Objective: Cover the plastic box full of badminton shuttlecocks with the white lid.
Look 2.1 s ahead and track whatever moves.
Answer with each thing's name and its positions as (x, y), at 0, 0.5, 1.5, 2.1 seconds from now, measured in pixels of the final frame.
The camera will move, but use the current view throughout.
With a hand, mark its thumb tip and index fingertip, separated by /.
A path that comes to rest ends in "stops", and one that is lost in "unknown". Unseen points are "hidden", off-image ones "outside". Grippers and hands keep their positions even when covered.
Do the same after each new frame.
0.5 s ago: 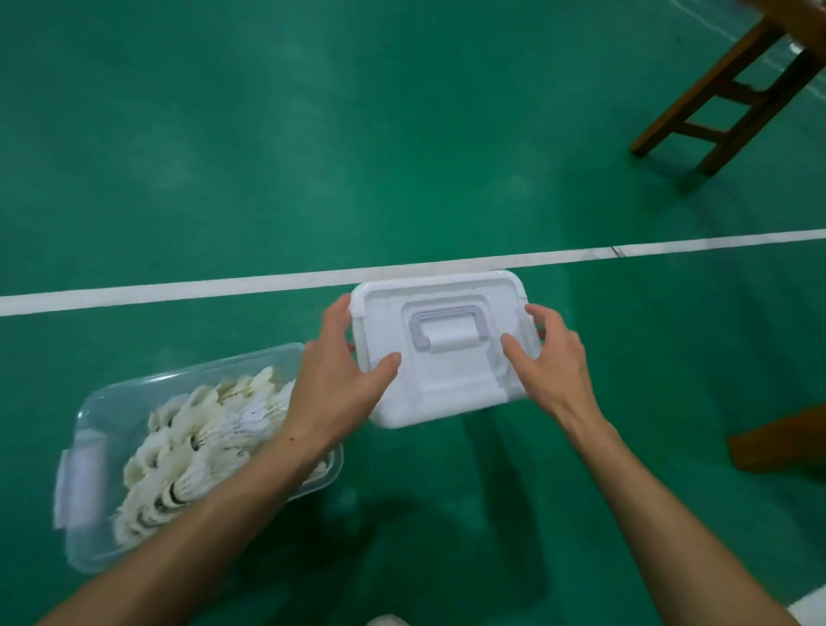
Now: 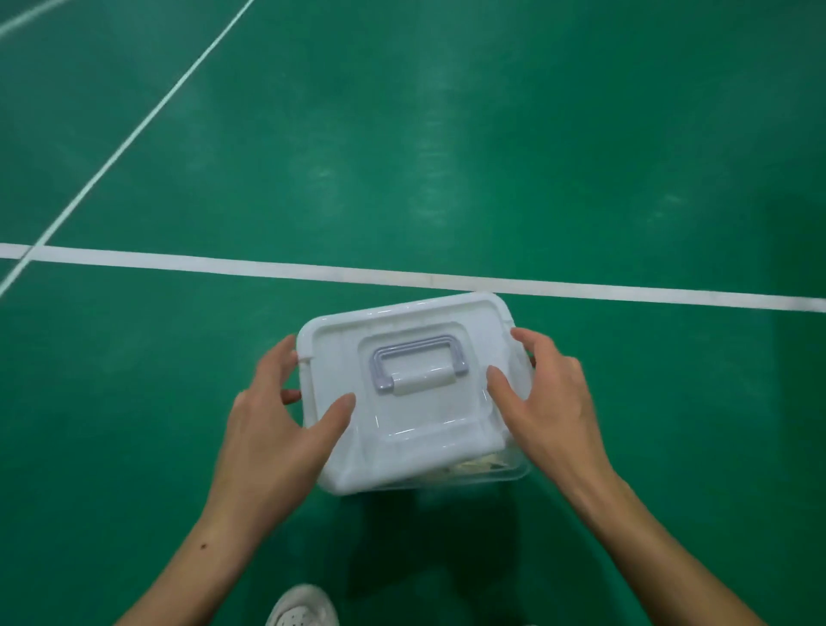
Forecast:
white plastic lid with handle: (413, 390) (402, 414) (423, 413) (421, 412)
left hand: (348, 402)/(300, 332) (332, 436)/(303, 360) (357, 427)/(322, 419) (352, 424)/(328, 405)
right hand: (496, 369)/(519, 331) (474, 414)/(502, 377) (478, 415)/(540, 406) (483, 416)/(501, 391)

